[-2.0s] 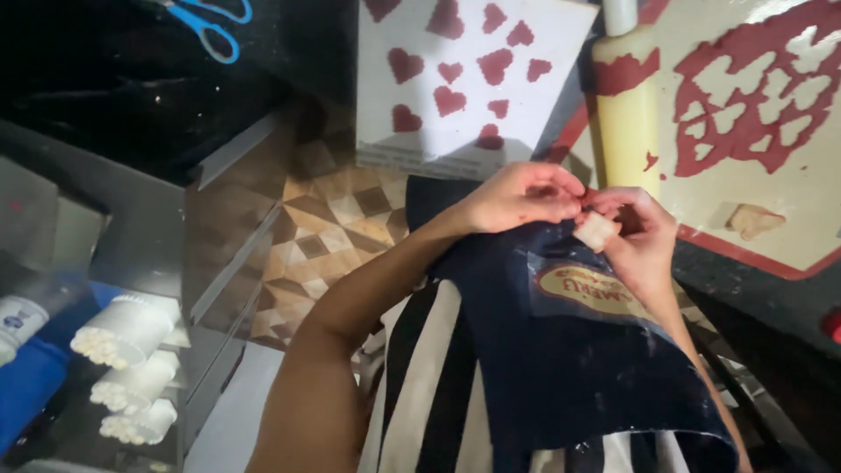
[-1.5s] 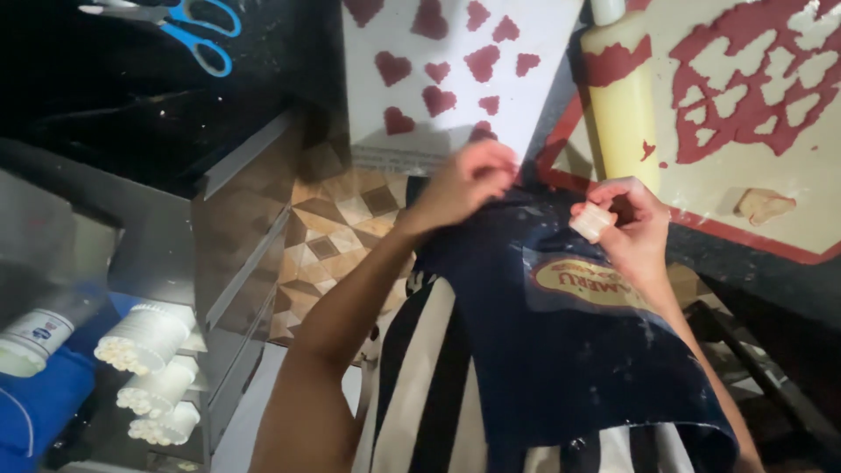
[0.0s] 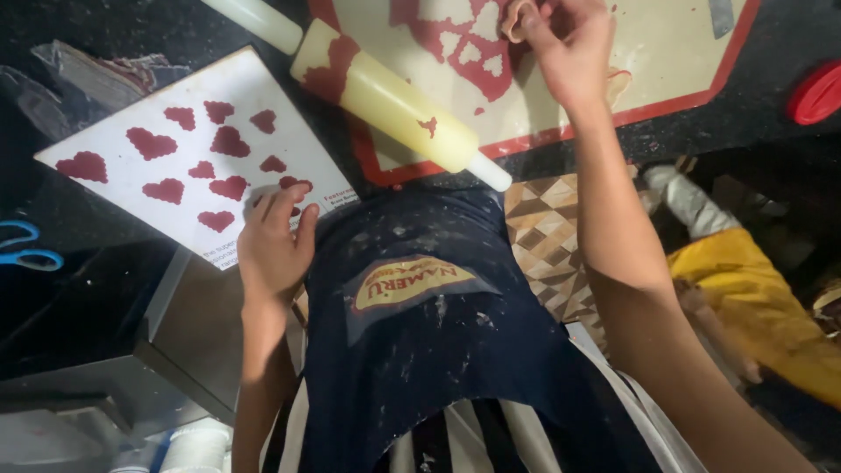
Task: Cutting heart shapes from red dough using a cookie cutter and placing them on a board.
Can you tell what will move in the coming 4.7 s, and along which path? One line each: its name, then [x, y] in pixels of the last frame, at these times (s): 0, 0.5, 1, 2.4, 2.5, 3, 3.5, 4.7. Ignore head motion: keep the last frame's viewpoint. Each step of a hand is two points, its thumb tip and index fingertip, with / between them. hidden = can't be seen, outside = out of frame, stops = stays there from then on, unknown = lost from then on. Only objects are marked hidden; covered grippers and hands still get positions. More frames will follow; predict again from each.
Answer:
small heart cookie cutter: [518, 18] [532, 28] [516, 25] [408, 227] [412, 223] [451, 204] [452, 199] [475, 183]
small red dough heart: hidden hidden hidden hidden hidden [264, 193] [238, 166] [238, 166]
left hand: [311, 205]/[305, 189] [313, 205]/[307, 188] [322, 203]/[315, 186] [410, 233]/[417, 203] [411, 229]/[416, 201] [205, 209]/[244, 187] [200, 217]/[202, 211] [217, 189]/[198, 182]
right hand: [530, 8]/[531, 21] outside outside [394, 223]/[380, 201] [402, 216]/[388, 193] [451, 195]/[437, 179] [455, 193]/[439, 175] [484, 184]/[477, 170]

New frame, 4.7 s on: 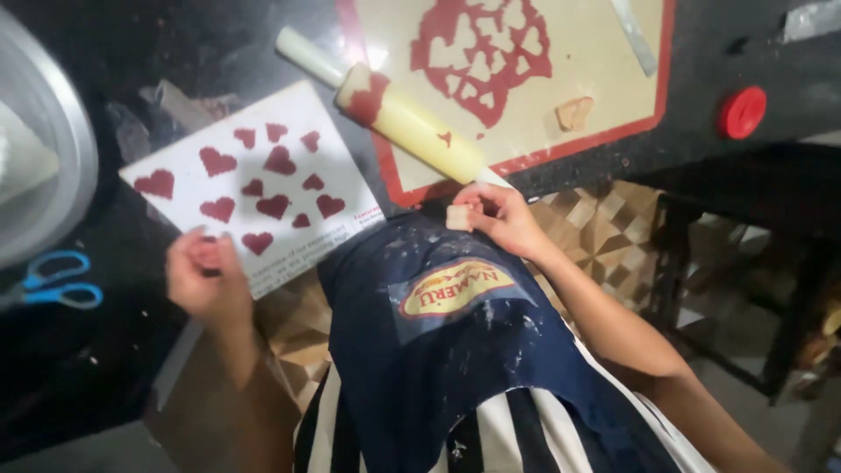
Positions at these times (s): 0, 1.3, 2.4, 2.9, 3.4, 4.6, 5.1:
small heart cookie cutter: [461, 217] [738, 36] [738, 36] [738, 36] [738, 36] outside outside
yellow rolling pin: [411, 124] [481, 72] [521, 69] [521, 76] [507, 85] [513, 83] [510, 74]
red dough strip: [367, 99] [455, 40] [493, 33] [518, 53] outside outside outside
left hand: [227, 238]/[211, 232] [418, 74]/[412, 64] [483, 46]/[470, 42] [531, 30]/[519, 32] outside outside [589, 17]/outside
right hand: [468, 218]/[462, 206] [519, 128]/[531, 54] [529, 128]/[548, 66] [522, 136]/[537, 79] [522, 150]/[532, 90] [645, 5]/outside outside

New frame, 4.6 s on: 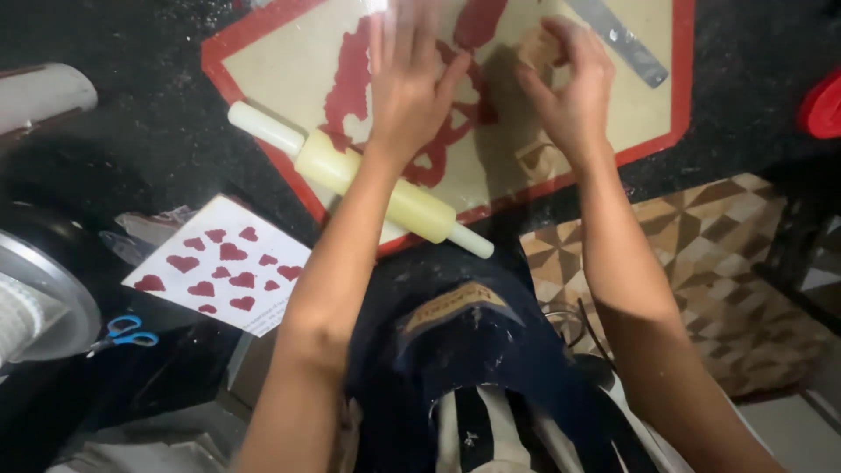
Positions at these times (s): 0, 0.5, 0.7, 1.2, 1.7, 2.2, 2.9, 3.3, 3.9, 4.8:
small heart cookie cutter: [539, 50] outside outside outside [418, 244] [411, 250] [439, 240] [461, 205] [655, 56] [646, 34]
yellow rolling pin: [376, 187] [384, 168] [384, 162] [389, 161] [399, 145] [399, 145] [399, 145] [399, 145] [399, 145] [698, 72]
small red dough heart: hidden hidden hidden hidden hidden hidden [424, 229] [362, 217] [298, 215] [298, 215]
left hand: [463, 55]/outside [442, 108]/[416, 52] [432, 118]/[401, 63] [409, 188]/[395, 156] [382, 268]/[397, 242] [389, 282]/[388, 253] [393, 276]/[394, 250] [333, 243]/[333, 232] [397, 204]/[370, 167] [503, 117]/[463, 32]
right hand: [526, 65]/[549, 18] [487, 20]/outside unknown

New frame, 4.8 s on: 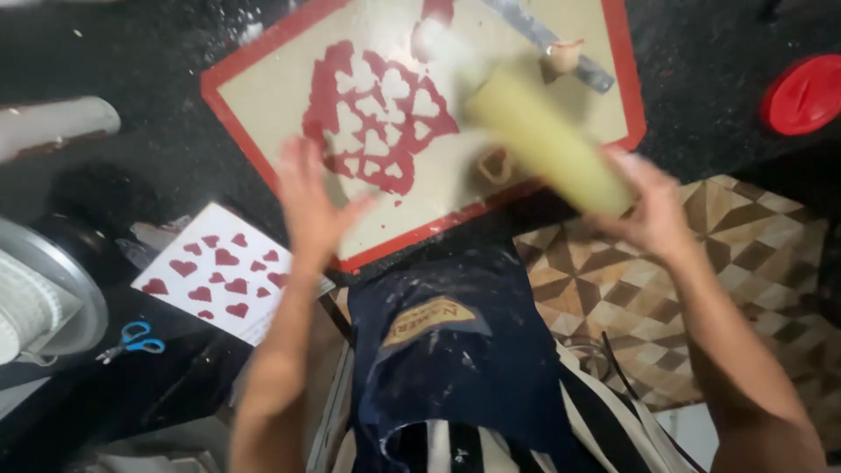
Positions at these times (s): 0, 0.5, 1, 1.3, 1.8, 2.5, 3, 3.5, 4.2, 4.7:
large heart cookie cutter: [495, 166] [495, 166] [495, 166] [495, 166] [495, 166] [495, 166] [495, 166] [495, 166] [495, 166] [484, 139]
yellow rolling pin: [549, 138] [638, 1] outside stops
red dough sheet: [374, 116] [397, 122] [378, 135] [375, 128] [365, 147] [315, 56] [318, 119] [327, 118] [343, 115] [401, 107]
left hand: [378, 197]/[316, 139] [406, 145]/[326, 91] [396, 179]/[332, 116] [369, 178]/[334, 127] [334, 155]/[321, 124] [268, 205]/[258, 186] [256, 187]/[257, 173] [224, 178]/[229, 152] [360, 119]/[332, 84] [423, 121]/[402, 70]
right hand: [586, 213]/[595, 152] [635, 90]/[681, 19] [380, 96]/[391, 47] [345, 147]/[345, 97] [365, 123]/[364, 124] [296, 49]/[312, 55] [313, 111]/[307, 88] [297, 168]/[282, 147] [379, 99]/[342, 80] [458, 152]/[482, 116]

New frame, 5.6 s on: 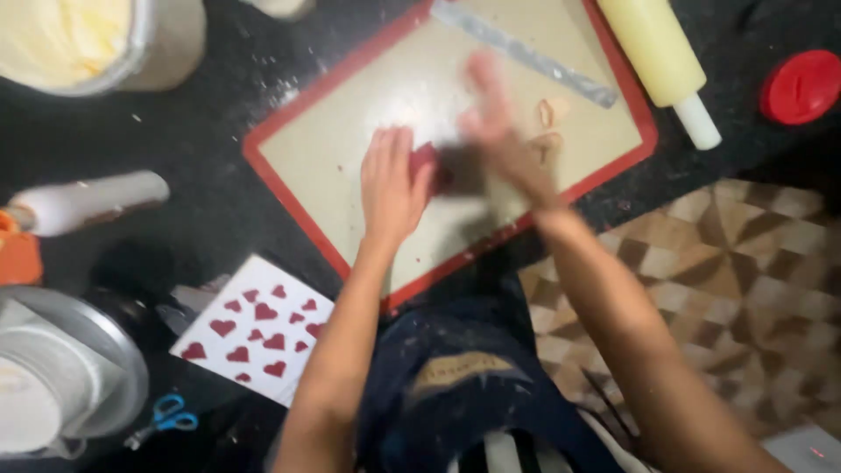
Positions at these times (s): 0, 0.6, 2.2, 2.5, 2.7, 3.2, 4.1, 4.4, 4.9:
yellow rolling pin: [652, 42] [502, 77] hidden hidden [534, 109] [628, 149] [435, 170] [436, 139] [429, 164]
red dough sheet: [426, 168] [356, 110] [356, 110] [356, 110] [390, 120] [484, 195] [429, 132] stops
left hand: [422, 160]/[405, 128] [305, 111]/[278, 78] [299, 82]/[290, 87] [368, 95]/[347, 71] [407, 94]/[385, 74] [480, 185]/[468, 163] [333, 117]/[327, 115] [330, 85]/[324, 83] [329, 102]/[324, 101]
right hand: [474, 112]/[486, 61] [536, 150]/[560, 119] [497, 174]/[489, 133] unknown

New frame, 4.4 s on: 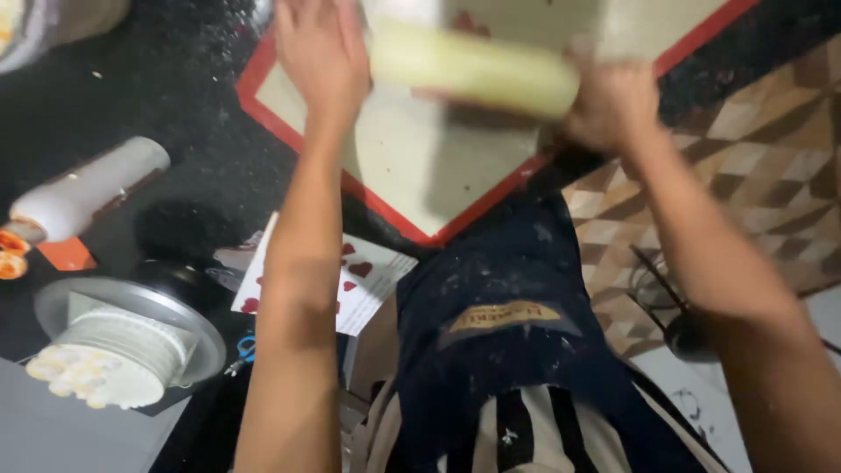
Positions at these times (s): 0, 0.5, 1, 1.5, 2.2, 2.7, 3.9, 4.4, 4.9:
yellow rolling pin: [473, 70] [465, 98] [622, 15] [671, 86] [680, 119] [716, 103] outside stops
red dough sheet: [465, 53] [465, 53] [465, 53] [485, 99] [518, 97] [532, 96] [619, 73] [648, 81] [621, 73]
left hand: [346, 22]/[340, 19] [349, 43]/[343, 42] [374, 10]/outside [441, 82]/[424, 65] [465, 69]/[459, 58] [476, 95]/[454, 71] [589, 79]/[560, 83] [619, 95]/[602, 81] [597, 98]/[576, 87]
right hand: [553, 97]/[574, 58] [560, 115]/[562, 75] [648, 30]/[674, 6] [662, 149]/[701, 102] [671, 196]/[709, 156] [716, 163]/[755, 130] [581, 51]/[579, 37] [655, 57]/[626, 58] [620, 53]/[587, 38]

